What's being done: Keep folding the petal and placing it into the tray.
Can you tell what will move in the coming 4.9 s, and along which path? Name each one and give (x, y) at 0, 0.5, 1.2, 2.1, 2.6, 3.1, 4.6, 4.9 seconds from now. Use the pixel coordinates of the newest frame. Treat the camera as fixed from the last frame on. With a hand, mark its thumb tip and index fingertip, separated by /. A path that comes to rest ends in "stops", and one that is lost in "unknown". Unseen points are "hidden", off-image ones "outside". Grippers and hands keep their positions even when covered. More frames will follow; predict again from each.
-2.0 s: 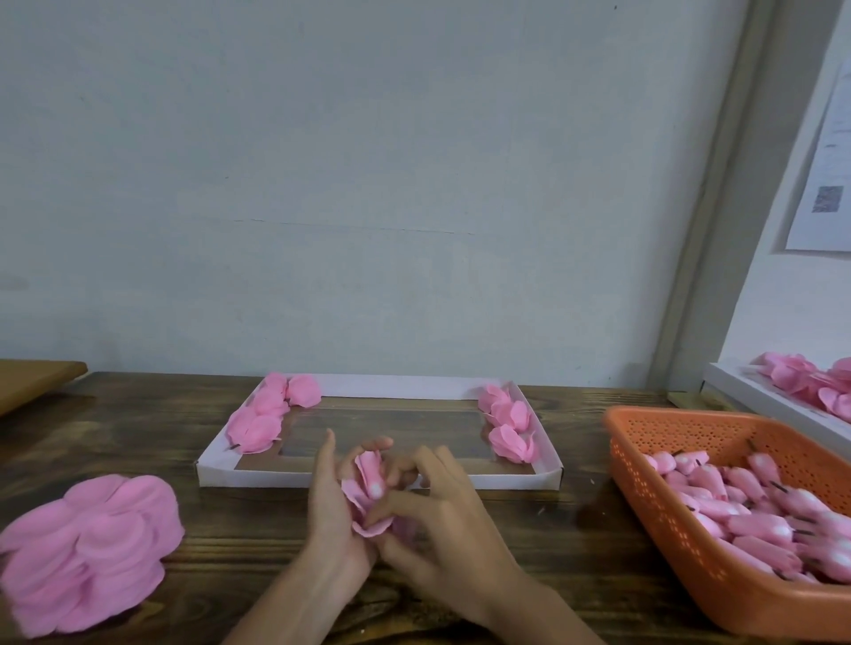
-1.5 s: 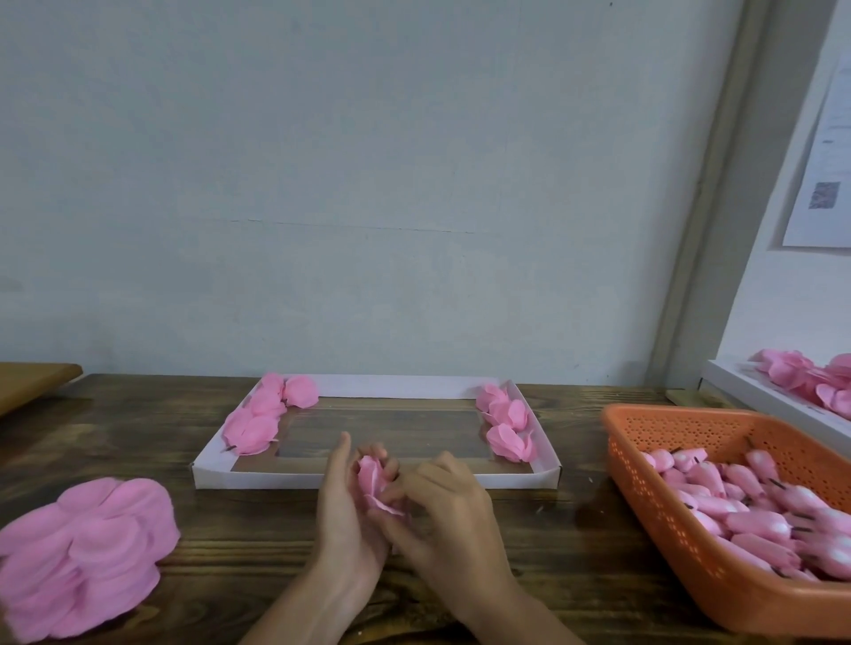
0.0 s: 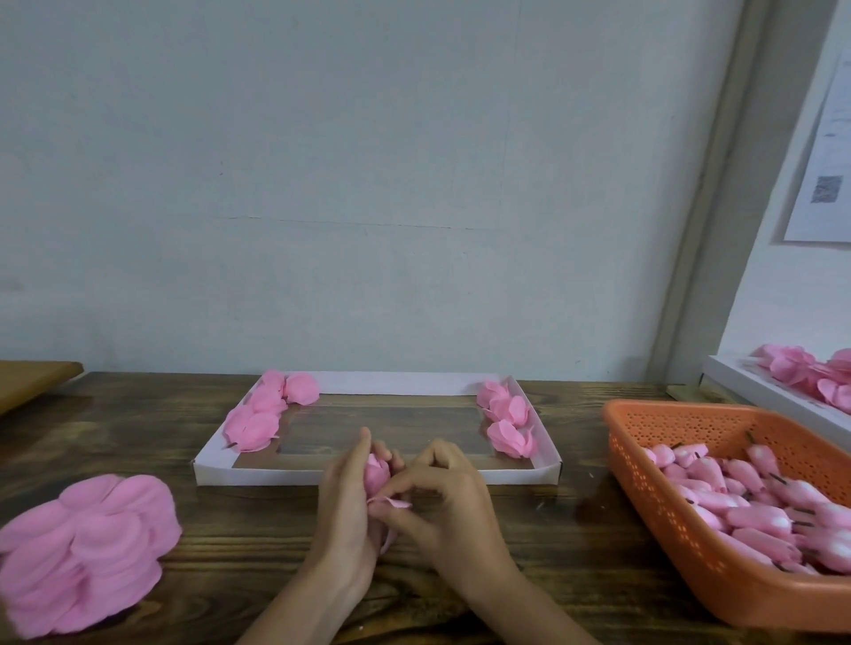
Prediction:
pink foam rosebud: (376, 479) (406, 483) (372, 464) (376, 460) (374, 466) (373, 461) (391, 464) (392, 474)
left hand: (369, 431)/(389, 467) (418, 451)/(438, 469) (384, 437)/(395, 412) (383, 431)/(391, 415) (381, 437)/(386, 422) (375, 432)/(381, 421) (427, 462)/(421, 433) (434, 500)/(419, 443)
right hand: (370, 505)/(373, 490) (380, 497)/(414, 451) (390, 469)/(400, 467) (409, 471)/(419, 441) (423, 479)/(407, 472) (434, 453)/(415, 466) (411, 463)/(391, 466) (427, 443)/(405, 461)

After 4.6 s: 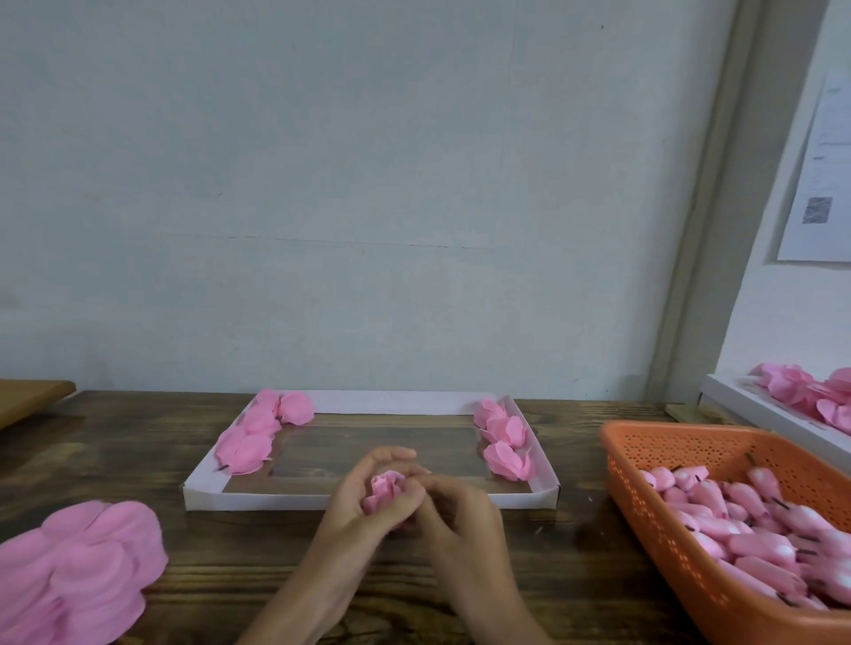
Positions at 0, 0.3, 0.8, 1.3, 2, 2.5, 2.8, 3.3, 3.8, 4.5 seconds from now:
pink foam rosebud: (384, 489) (385, 499) (383, 509) (366, 495) (369, 495) (357, 491) stops
left hand: (420, 488)/(415, 457) (428, 527)/(413, 467) (416, 519)/(408, 480) (411, 495)/(399, 460) (429, 516)/(424, 509) (417, 466)/(397, 523) (400, 460)/(403, 511) (408, 467)/(396, 516) (405, 466)/(389, 512) (391, 493)/(388, 494)
right hand: (405, 488)/(384, 492) (421, 468)/(398, 486) (392, 513)/(377, 490) (367, 526)/(383, 488) (379, 504)/(361, 492) (368, 508)/(349, 494) (362, 517)/(364, 503) (370, 498)/(362, 502) (381, 500)/(366, 531) (382, 518)/(359, 469)

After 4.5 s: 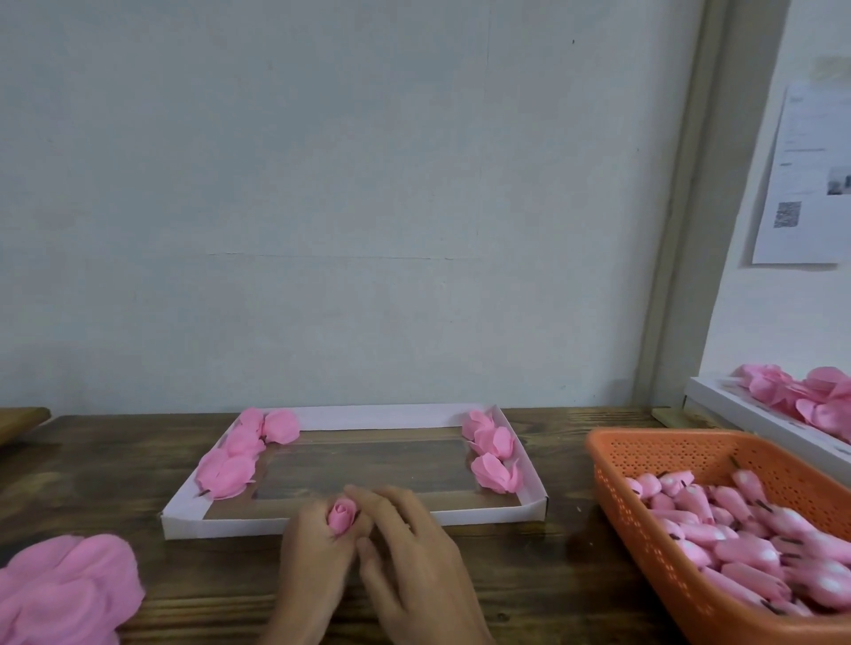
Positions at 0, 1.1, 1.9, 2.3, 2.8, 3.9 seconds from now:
left hand: (375, 514)/(373, 515) (390, 492)/(391, 538) (367, 474)/(400, 511) (379, 485)/(398, 535) (371, 475)/(402, 515) unknown
right hand: (364, 541)/(340, 492) (352, 569)/(365, 544) (360, 534)/(360, 510) (350, 530)/(343, 542) (345, 531)/(339, 520) unknown

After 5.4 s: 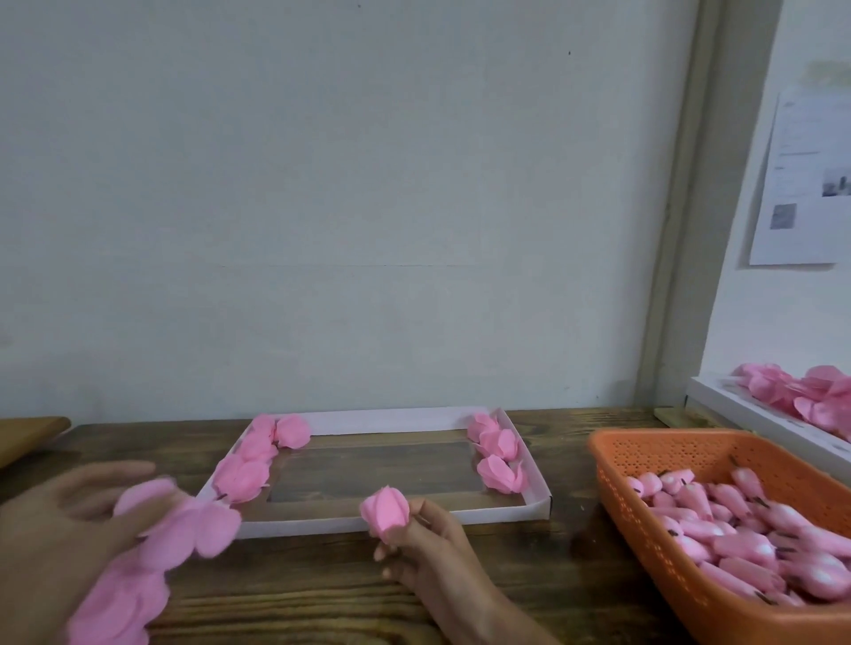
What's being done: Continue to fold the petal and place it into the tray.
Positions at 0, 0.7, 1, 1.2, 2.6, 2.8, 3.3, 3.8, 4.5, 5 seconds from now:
pink foam rosebud: hidden (426, 483) (442, 466) (441, 468) (424, 495) (421, 501) (420, 508) (417, 510) (418, 497) (421, 495)
pink five-lobed petal sheet: hidden (371, 501) (391, 504) (394, 510) (394, 522) stops

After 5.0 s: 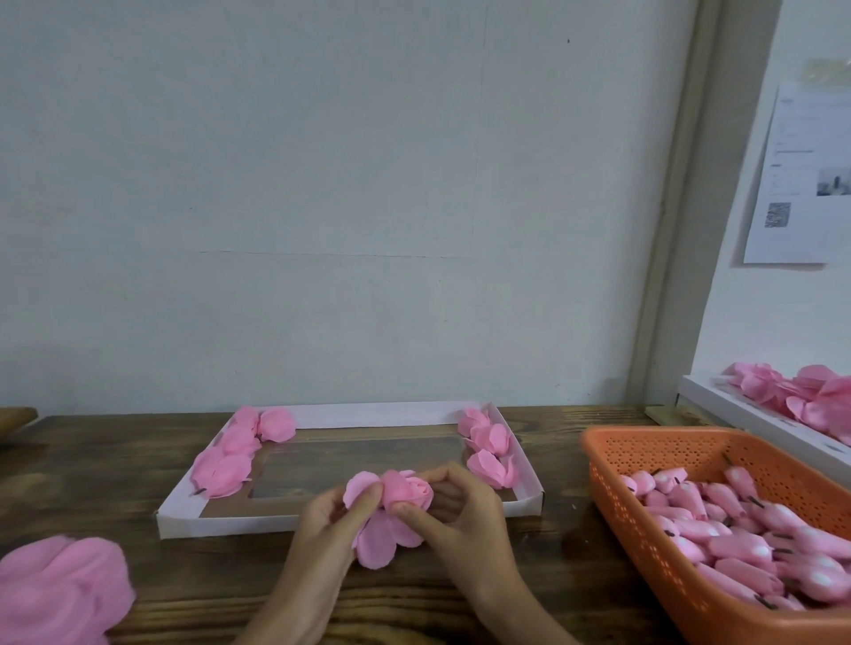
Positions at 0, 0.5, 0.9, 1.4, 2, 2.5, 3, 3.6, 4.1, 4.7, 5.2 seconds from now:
pink foam rosebud: (408, 492) (396, 509) (403, 503) (420, 492) (417, 491) (424, 480) (423, 482) (409, 504) (399, 515) (401, 515) (404, 505)
pink five-lobed petal sheet: (378, 521) (368, 526) (373, 520) (383, 505) (384, 507) (385, 500) (382, 506) (375, 516) (373, 528) (378, 541) (374, 541)
left hand: (377, 491)/(396, 485) (377, 487)/(385, 479) (373, 476)/(388, 479) (366, 487)/(367, 476) (364, 479)/(373, 477) (378, 500)/(375, 485) (378, 494)/(381, 489) (389, 507)/(391, 487) (399, 502)/(391, 511) (380, 488)/(400, 478) (384, 489)/(388, 485)
right hand: (394, 511)/(411, 488) (381, 522)/(392, 494) (388, 520)/(400, 470) (400, 507)/(413, 486) (398, 500)/(412, 483) (408, 488)/(418, 466) (410, 496)/(417, 467) (391, 521)/(398, 493) (381, 517)/(394, 507) (385, 523)/(397, 503) (385, 521)/(400, 482)

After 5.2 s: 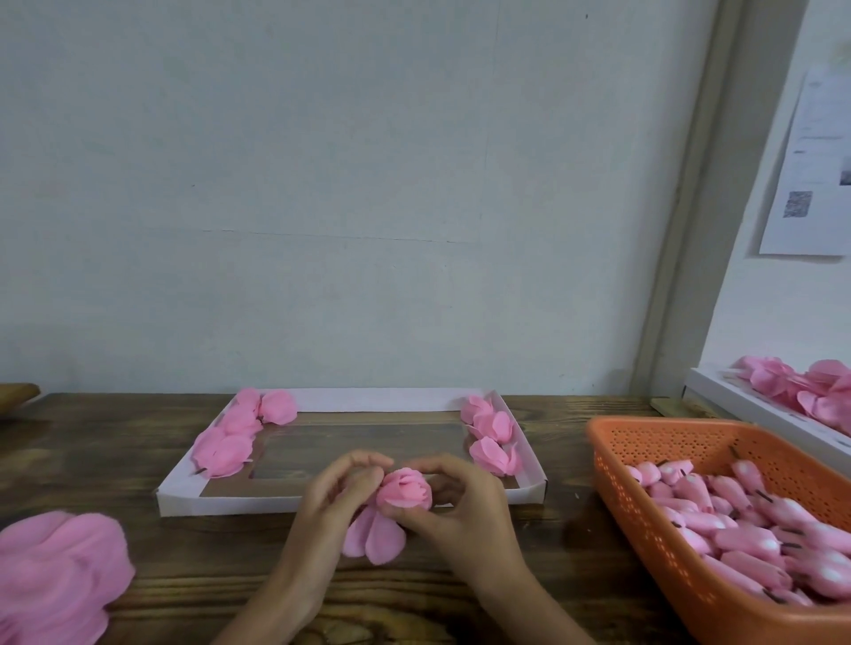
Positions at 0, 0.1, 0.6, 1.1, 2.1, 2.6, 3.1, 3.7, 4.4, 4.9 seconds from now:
pink foam rosebud: (406, 489) (409, 487) (403, 492) (411, 495) (412, 498) (404, 507) (357, 500) (369, 483) (374, 481) (370, 486)
pink five-lobed petal sheet: (375, 524) (377, 520) (371, 514) (384, 517) (375, 500) (382, 534) (359, 535) (366, 513) (366, 485) (366, 505)
left hand: (386, 473)/(390, 469) (386, 486)/(388, 472) (372, 471)/(380, 466) (395, 481)/(405, 484) (379, 459)/(392, 457) (374, 460)/(409, 481) (348, 450)/(380, 492) (357, 445)/(392, 466) (402, 505)/(411, 478) (390, 500)/(417, 460)
right hand: (386, 505)/(402, 466) (393, 497)/(402, 470) (387, 504)/(391, 472) (387, 505)/(405, 465) (387, 502)/(396, 486) (381, 509)/(387, 493) (372, 504)/(380, 487) (367, 510)/(373, 505) (375, 504)/(401, 484) (397, 491)/(400, 488)

